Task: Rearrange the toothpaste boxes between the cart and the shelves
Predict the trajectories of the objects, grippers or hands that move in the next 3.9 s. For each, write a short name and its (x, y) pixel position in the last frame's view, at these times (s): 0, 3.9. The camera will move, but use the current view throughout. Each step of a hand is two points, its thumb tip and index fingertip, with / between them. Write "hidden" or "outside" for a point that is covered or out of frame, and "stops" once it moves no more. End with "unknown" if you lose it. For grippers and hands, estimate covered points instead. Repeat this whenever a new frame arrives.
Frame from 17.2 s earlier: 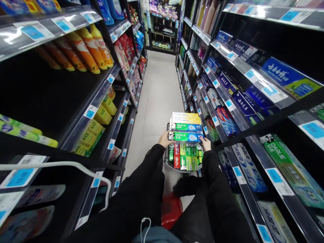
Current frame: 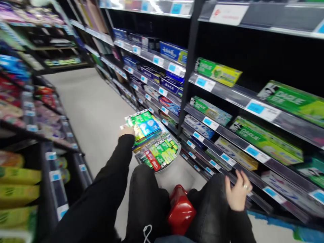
green and yellow Darlie toothpaste box: (131, 127) (127, 134)
left hand: (136, 127)/(130, 128) (123, 136)/(119, 140)
right hand: (228, 178)/(238, 171) (215, 201)/(216, 188)

